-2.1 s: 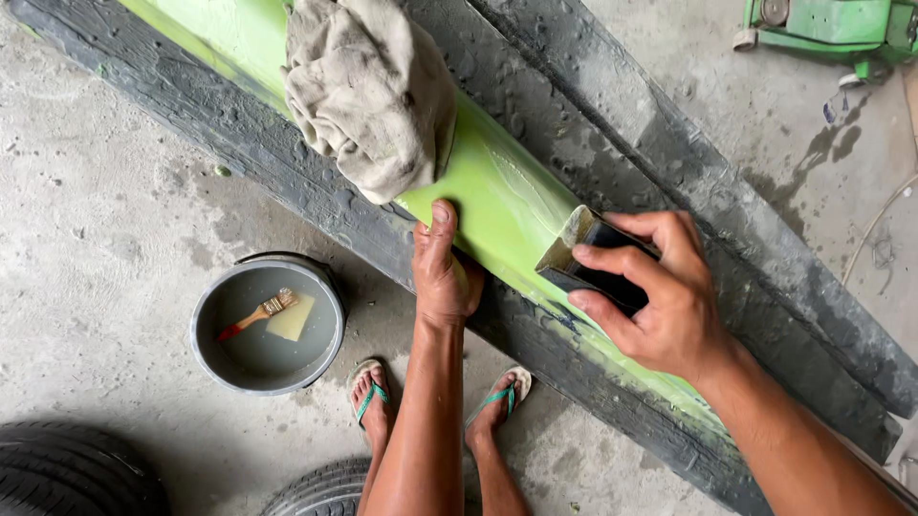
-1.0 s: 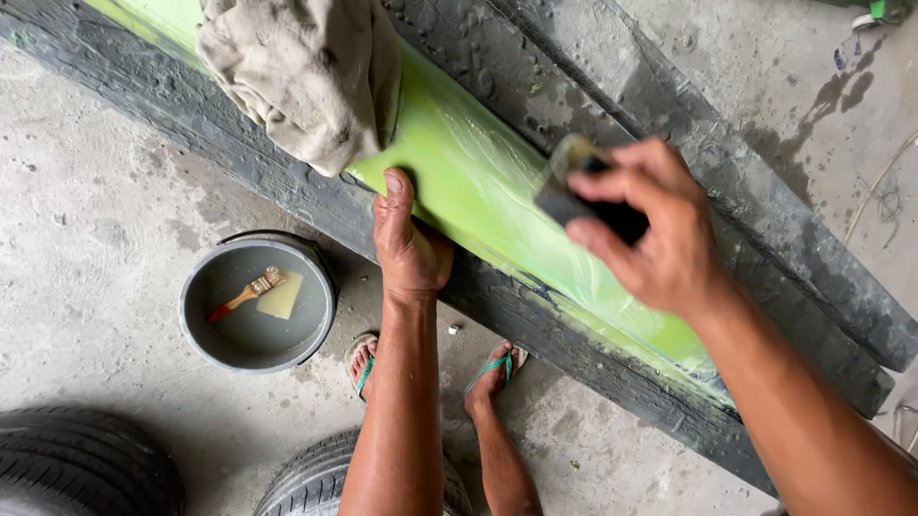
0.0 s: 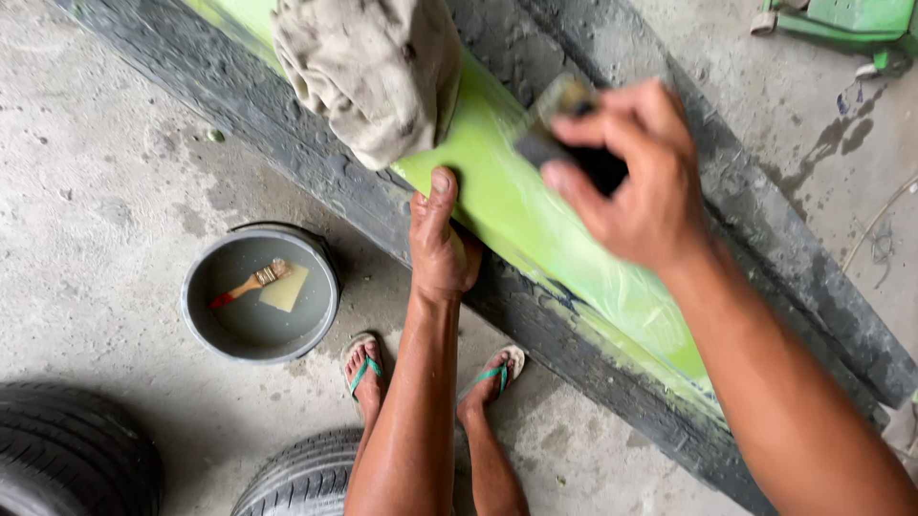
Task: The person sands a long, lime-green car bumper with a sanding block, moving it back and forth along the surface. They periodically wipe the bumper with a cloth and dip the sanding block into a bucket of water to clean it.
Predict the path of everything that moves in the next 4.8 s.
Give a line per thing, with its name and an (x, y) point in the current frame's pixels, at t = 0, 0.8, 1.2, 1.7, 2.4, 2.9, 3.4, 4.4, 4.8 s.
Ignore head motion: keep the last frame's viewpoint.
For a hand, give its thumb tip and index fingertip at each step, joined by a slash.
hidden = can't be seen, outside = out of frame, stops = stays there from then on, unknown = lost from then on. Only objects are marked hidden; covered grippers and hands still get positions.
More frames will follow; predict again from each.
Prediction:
black sanding block wrapped in sandpaper: (572, 138) (545, 97) (550, 99) (573, 138) (618, 174) (665, 225) (704, 310) (695, 253) (692, 257)
right hand: (560, 197)/(573, 155) (531, 153)/(547, 115) (538, 151)/(551, 109) (558, 186)/(568, 146) (614, 227)/(624, 183) (653, 272)/(663, 230) (687, 340)/(698, 299) (689, 299)/(690, 262) (685, 299)/(689, 263)

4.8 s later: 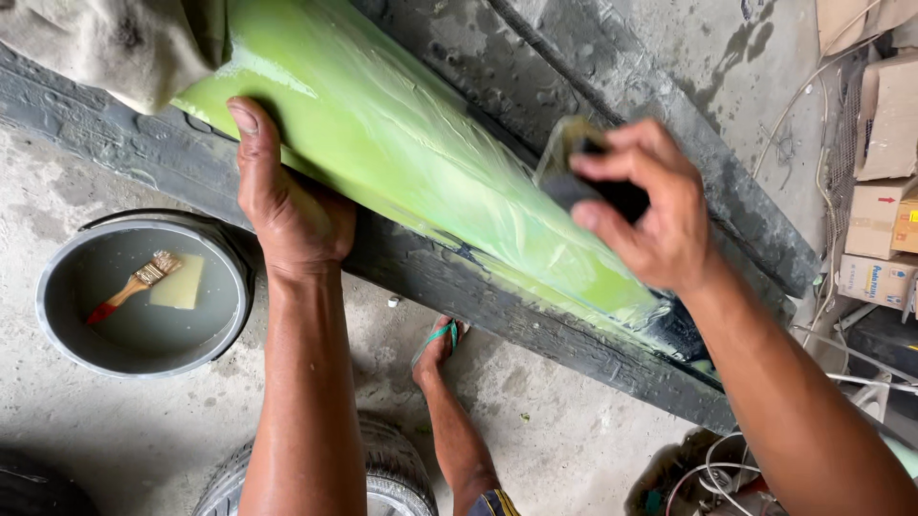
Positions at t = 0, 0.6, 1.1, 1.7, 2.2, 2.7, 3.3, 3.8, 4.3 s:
black sanding block wrapped in sandpaper: (592, 176) (603, 214) (559, 129) (562, 248) (562, 201) (550, 115) (620, 248) (613, 192) (562, 134)
left hand: (239, 114)/(273, 62) (262, 118)/(291, 70) (264, 116)/(294, 75) (249, 102)/(287, 82) (266, 110)/(302, 79) (266, 116)/(301, 82) (243, 104)/(281, 63) (258, 106)/(302, 76) (260, 113)/(295, 71)
right hand: (589, 226)/(591, 185) (583, 251)/(590, 203) (556, 189)/(568, 144) (531, 279)/(551, 237) (531, 240)/(553, 191) (544, 183)/(559, 134) (606, 279)/(617, 232) (599, 242)/(607, 195) (558, 190)/(567, 145)

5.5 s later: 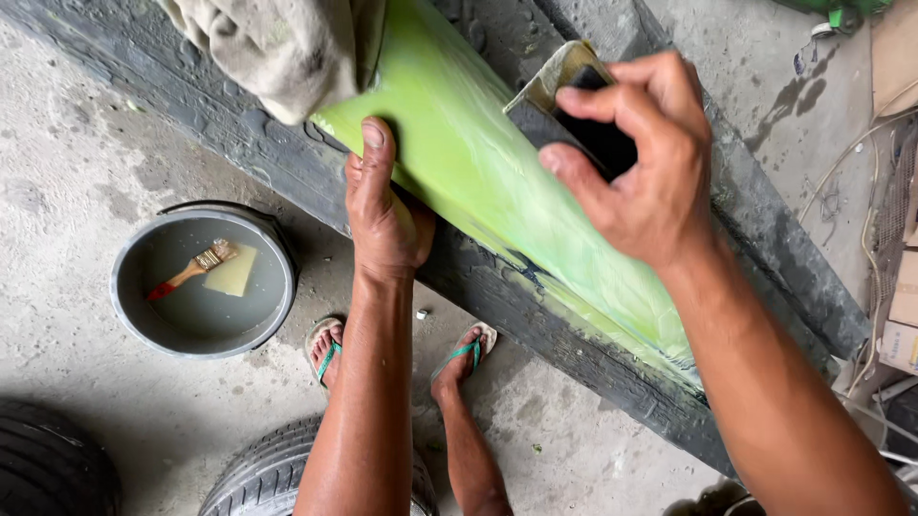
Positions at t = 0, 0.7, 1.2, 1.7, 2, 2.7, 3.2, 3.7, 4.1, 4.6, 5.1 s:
black sanding block wrapped in sandpaper: (575, 112) (595, 168) (784, 235) (832, 433) (835, 447) (743, 413) (725, 411) (781, 437) (734, 448) (248, 311) (242, 318)
crumpled beige cloth: (280, 43) (280, 43) (280, 43) (605, 205) (750, 362) (494, 3) (494, 3) (494, 3) (494, 3) hidden hidden
left hand: (374, 133)/(404, 124) (381, 133)/(401, 108) (382, 91)/outside (680, 216)/(665, 206) (806, 391)/(800, 370) (539, 80)/outside (703, 354)/(674, 247) (616, 319)/(610, 228) (510, 412)/(451, 355) (232, 498)/(232, 484) (166, 368)/(170, 355)
right hand: (551, 172)/(573, 124) (572, 223)/(590, 177) (811, 246)/(788, 195) (891, 455)/(833, 390) (888, 443)/(837, 391) (516, 376)/(513, 369) (521, 357)/(521, 351) (808, 382)/(806, 377) (784, 420)/(693, 385) (243, 318)/(258, 310) (216, 300)/(233, 303)

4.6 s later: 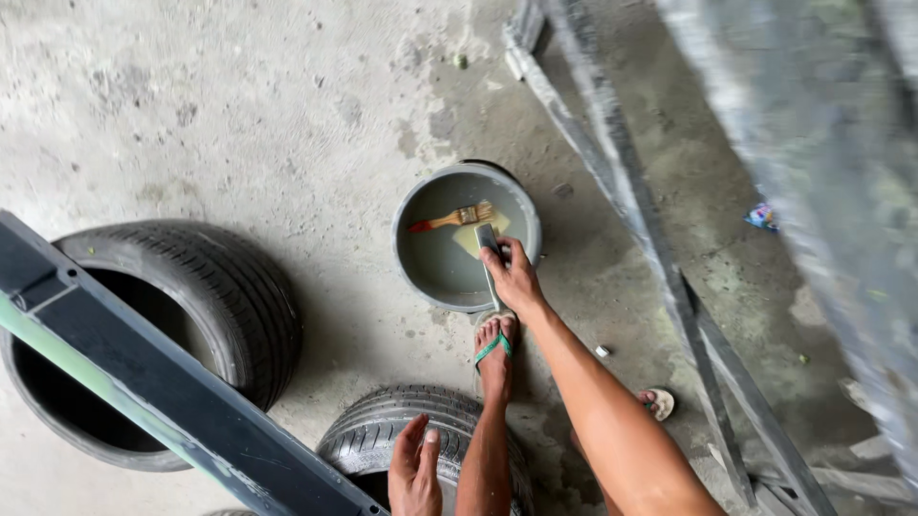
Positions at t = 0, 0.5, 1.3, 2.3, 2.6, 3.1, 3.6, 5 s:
black sanding block wrapped in sandpaper: (491, 255) (450, 260) (438, 244) (425, 227) (425, 225) (424, 222) (485, 251) (551, 272)
left hand: (436, 442)/(429, 426) (412, 288)/(406, 276) (415, 211)/(426, 233) (411, 205)/(414, 216) (412, 203)/(416, 215) (418, 221)/(409, 235) (470, 303)/(467, 302) (499, 322)/(491, 312)
right hand: (489, 260)/(495, 256) (435, 236)/(443, 243) (431, 238)/(447, 229) (443, 268)/(437, 232) (449, 267)/(440, 228) (442, 256)/(453, 212) (475, 271)/(501, 243) (549, 297)/(553, 265)

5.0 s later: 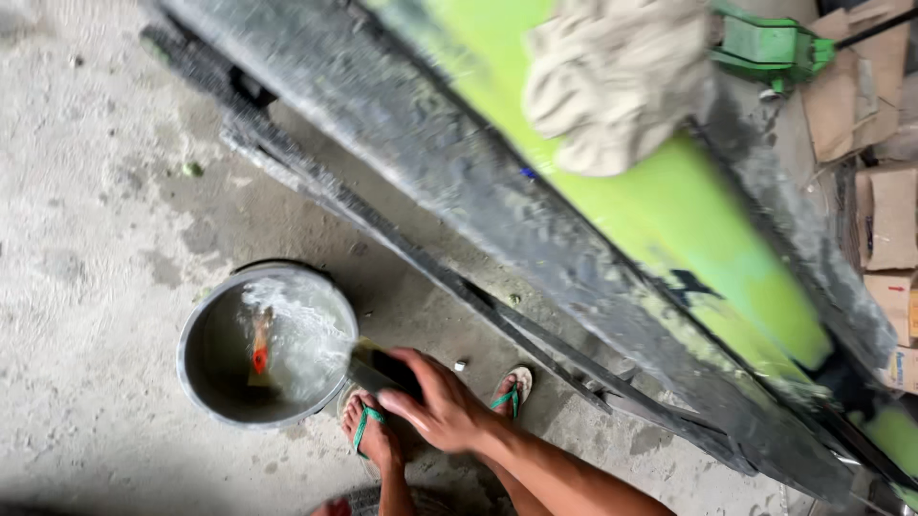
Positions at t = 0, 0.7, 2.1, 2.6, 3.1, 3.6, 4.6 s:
black sanding block wrapped in sandpaper: (384, 374) (792, 279) (813, 288) (813, 235) (831, 298) (873, 351) (852, 326)
left hand: (368, 421)/(358, 413) (604, 195)/(596, 199) (571, 208)/(569, 196) (605, 199)/(590, 174) (622, 190)/(581, 152) (612, 194)/(507, 188) (661, 302)/(686, 305)
right hand: (387, 400)/(386, 365) (772, 317)/(803, 266) (791, 320)/(794, 275) (799, 286)/(804, 235) (821, 336)/(830, 290) (859, 374)/(859, 334) (842, 339)/(858, 312)

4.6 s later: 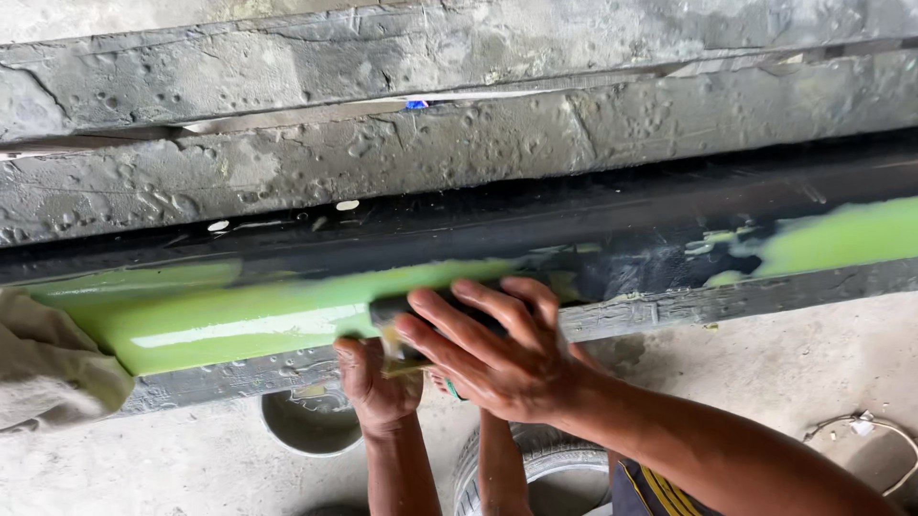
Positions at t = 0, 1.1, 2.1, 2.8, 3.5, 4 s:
black sanding block wrapped in sandpaper: (430, 330) (407, 284) (434, 354) (377, 316) (341, 325) (280, 327)
left hand: (344, 351)/(377, 330) (359, 350)/(374, 376) (358, 345)/(387, 378) (358, 341)/(383, 347) (323, 350)/(362, 289) (352, 345)/(369, 302)
right hand: (422, 355)/(403, 330) (397, 355)/(393, 289) (412, 398)/(399, 347) (363, 376)/(355, 309) (337, 382)/(326, 316) (283, 391)/(274, 322)

